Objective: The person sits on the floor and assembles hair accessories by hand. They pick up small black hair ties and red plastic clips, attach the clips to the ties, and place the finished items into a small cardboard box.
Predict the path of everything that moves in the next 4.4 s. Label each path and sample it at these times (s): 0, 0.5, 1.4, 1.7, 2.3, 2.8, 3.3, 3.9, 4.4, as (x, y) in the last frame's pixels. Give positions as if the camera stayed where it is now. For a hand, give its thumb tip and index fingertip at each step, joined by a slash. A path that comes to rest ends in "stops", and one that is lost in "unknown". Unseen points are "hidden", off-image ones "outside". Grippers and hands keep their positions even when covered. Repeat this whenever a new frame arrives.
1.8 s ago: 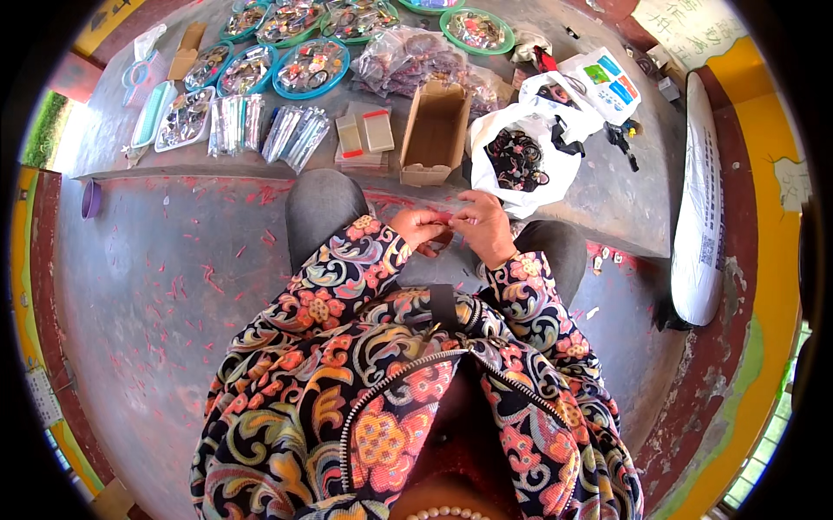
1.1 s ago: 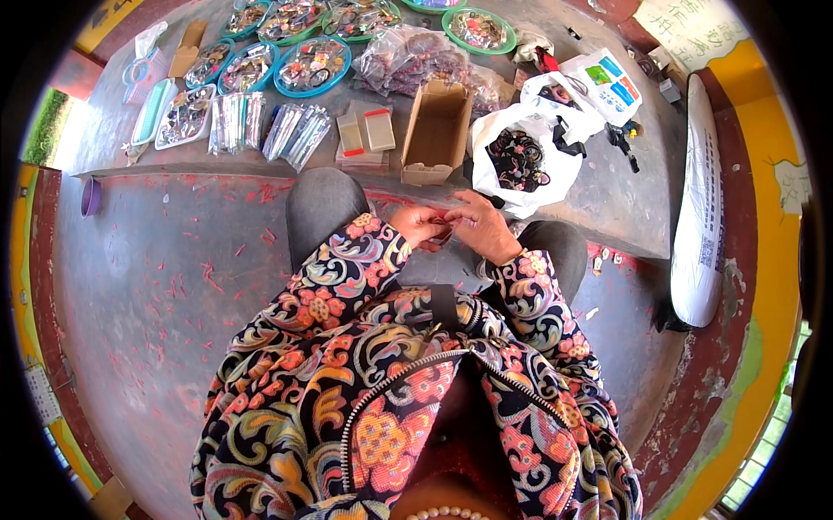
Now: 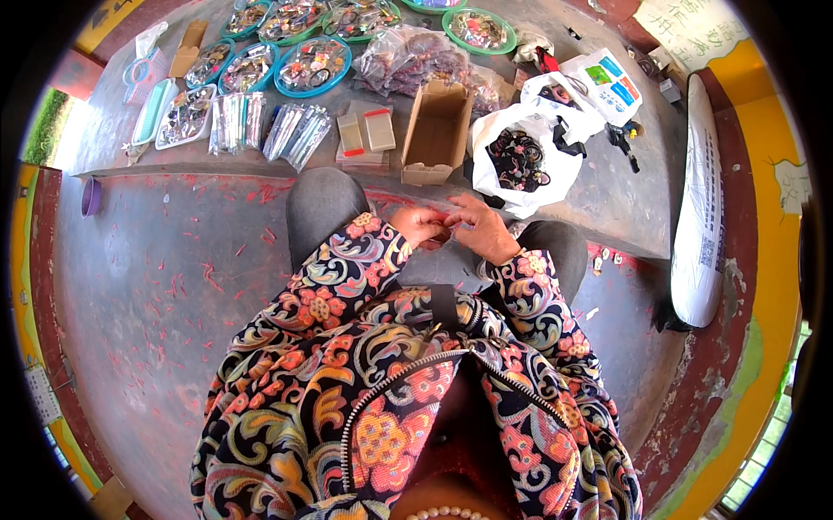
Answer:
left hand: (440, 228)/(449, 221) (442, 229)/(448, 220) (435, 212)/(442, 211) stops
right hand: (461, 230)/(450, 222) (454, 237)/(442, 227) (453, 214)/(451, 217) (453, 213)/(451, 216) (452, 214)/(450, 215) (453, 216)/(450, 214) (460, 214)/(454, 215) (462, 211)/(456, 214) (456, 211)/(455, 205)

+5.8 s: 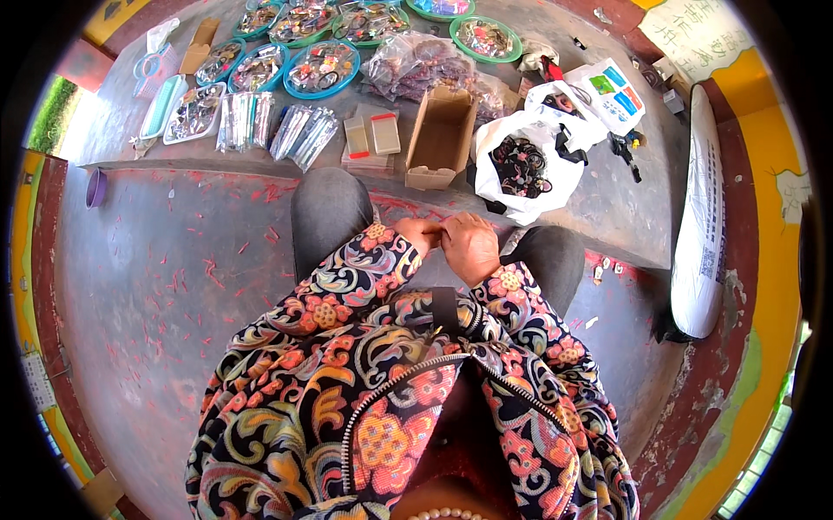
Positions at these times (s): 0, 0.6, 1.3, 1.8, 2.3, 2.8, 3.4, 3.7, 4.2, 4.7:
hair tie in small clear bag: hidden hidden hidden (436, 238) (432, 241) (435, 238) (453, 244) (454, 249) stops
left hand: (440, 241)/(443, 231) (439, 238)/(444, 229) (435, 232)/(440, 227) (429, 217)/(434, 217) (423, 222)/(431, 220) (430, 214)/(438, 215) (445, 223)/(450, 222) (448, 230)/(450, 230) stops
right hand: (449, 233)/(451, 230) (448, 231)/(449, 228) (447, 228)/(449, 225) (482, 211)/(479, 210) (612, 300)/(612, 295) (600, 239)/(595, 234) (468, 232)/(465, 230) (465, 235)/(463, 232) (467, 237)/(463, 228) (465, 243)/(459, 241)

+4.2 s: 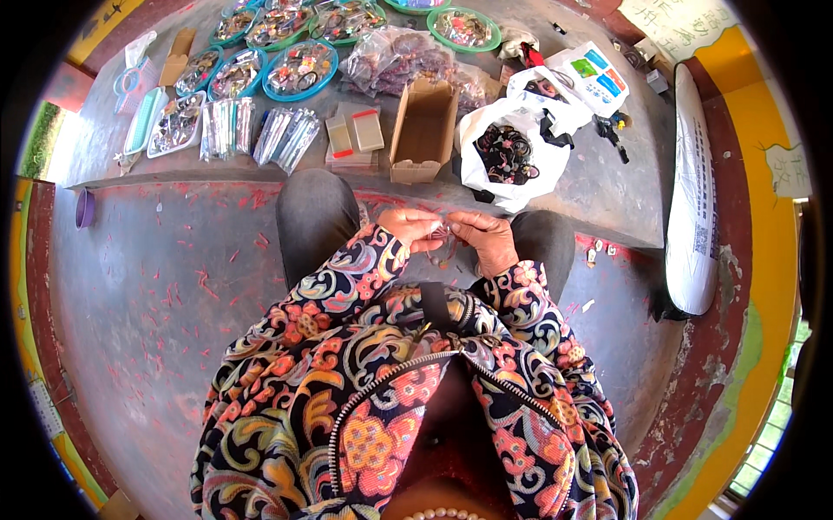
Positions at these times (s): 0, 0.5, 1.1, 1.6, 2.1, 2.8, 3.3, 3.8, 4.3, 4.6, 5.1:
hair tie in small clear bag: (444, 242) (443, 247) (445, 244) (435, 237) (442, 240) (441, 234) (440, 235) (442, 167) (417, 142) stops
left hand: (433, 221)/(439, 223) (430, 224)/(438, 224) (433, 224)/(440, 225) (423, 219)/(429, 219) (435, 221)/(442, 217) (427, 215)/(434, 214) (432, 221)/(434, 223) (397, 205)/(404, 206) (362, 147)/(368, 148) (317, 144)/(315, 148) (349, 151)/(332, 155)
right hand: (456, 227)/(452, 218) (455, 234)/(449, 232) (459, 237)/(451, 234) (469, 230)/(457, 220) (454, 226)/(448, 220) (467, 215)/(457, 218) (457, 228)/(455, 227) (464, 157)/(461, 161) (471, 213)/(468, 220) (454, 224)/(455, 225) (459, 229)/(460, 231)

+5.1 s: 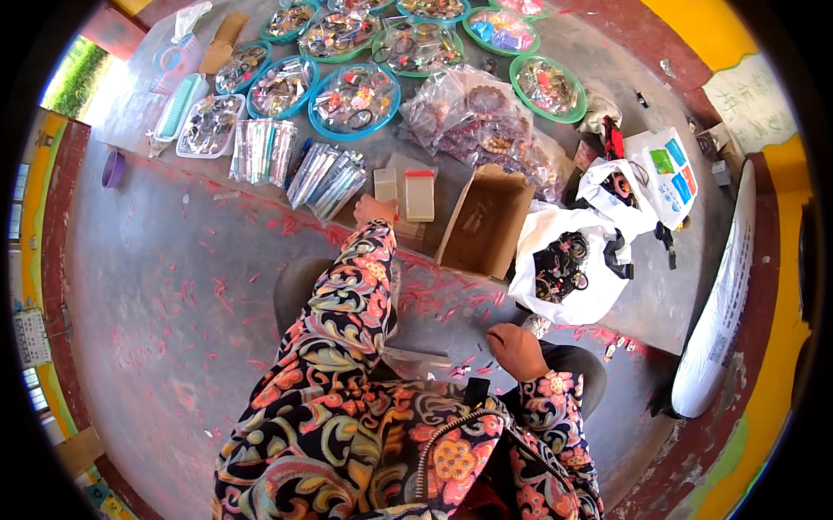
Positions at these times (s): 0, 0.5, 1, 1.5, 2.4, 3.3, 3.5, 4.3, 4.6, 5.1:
bundle of small clear bags with red strips: (385, 187) (389, 183) (450, 262) (470, 360) (471, 365) (465, 353) (463, 352) (464, 377) (467, 371) (460, 363)
left hand: (392, 205)/(373, 203) (382, 194)/(376, 188) (442, 252)/(449, 244) (458, 337)/(465, 324) (459, 341)/(466, 329) (453, 328)/(453, 314) (452, 329)/(453, 315) (471, 354)/(473, 348) (469, 359)/(468, 355) (461, 339)/(464, 336)
right hand: (494, 336)/(494, 336) (491, 340)/(491, 340) (498, 317)/(492, 318) (498, 328)/(494, 327) (485, 344)/(488, 339) (472, 340)/(459, 338) (463, 339)/(455, 337) (482, 345)/(474, 348) (491, 337)/(480, 335) (485, 335)/(485, 338)

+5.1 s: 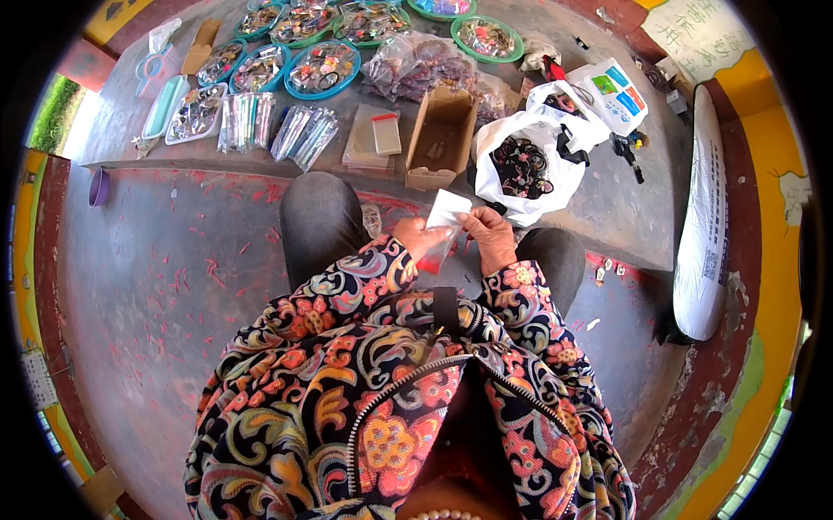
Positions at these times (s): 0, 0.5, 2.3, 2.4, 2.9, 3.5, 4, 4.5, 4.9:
bundle of small clear bags with red strips: (441, 230) (437, 227) (356, 143) (358, 150) (383, 147) stops
single clear bag with red strip: hidden (456, 231) (476, 216) (472, 217) (475, 217) (448, 193) (451, 225) stops
left hand: (445, 231)/(449, 233) (440, 228)/(441, 230) (388, 177)/(396, 161) (390, 176)/(394, 157) (361, 150)/(352, 147) (451, 206)/(453, 202) (448, 227)/(447, 231) (445, 218)/(446, 223) (445, 222)/(446, 223)
right hand: (464, 216)/(465, 222) (466, 218)/(468, 218) (500, 211)/(494, 217) (501, 217)/(496, 223) (490, 213)/(487, 219) (478, 215)/(478, 217) (465, 229)/(459, 228) (461, 235)/(456, 236) (462, 233)/(458, 235)

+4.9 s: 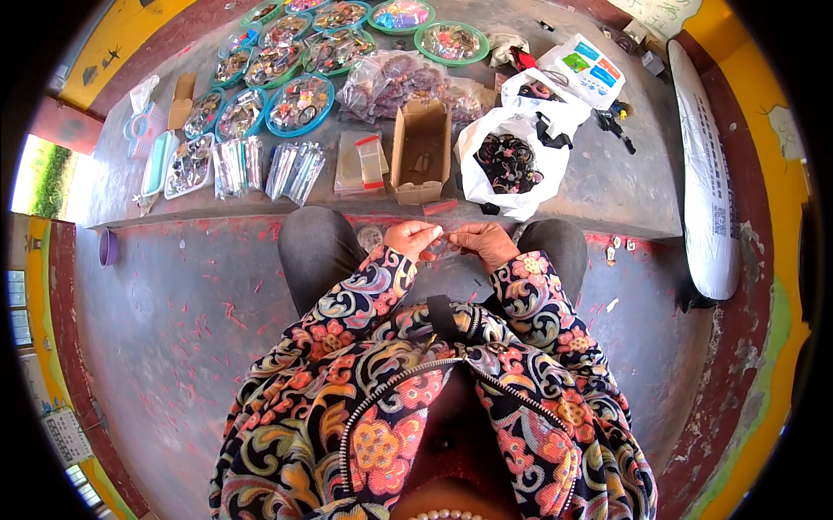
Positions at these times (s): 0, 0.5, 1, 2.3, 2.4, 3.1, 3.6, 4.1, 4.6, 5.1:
single clear bag with red strip: (441, 227) (441, 225) (440, 226) (438, 226) (438, 226) (436, 241) (440, 243) (441, 256) stops
left hand: (435, 228)/(438, 230) (434, 230)/(438, 229) (432, 231)/(439, 229) (432, 232)/(433, 236) (432, 232)/(433, 237) (437, 248)/(433, 252) (441, 258)/(437, 252) (441, 264)/(443, 261) (444, 272)/(440, 252) (433, 267)/(431, 252)
right hand: (454, 237)/(451, 239) (455, 239)/(452, 237) (452, 240)/(454, 239) (452, 238)/(447, 237) (452, 238)/(447, 236) (453, 241)/(452, 233) (451, 242)/(452, 239) (450, 251)/(447, 251) stops

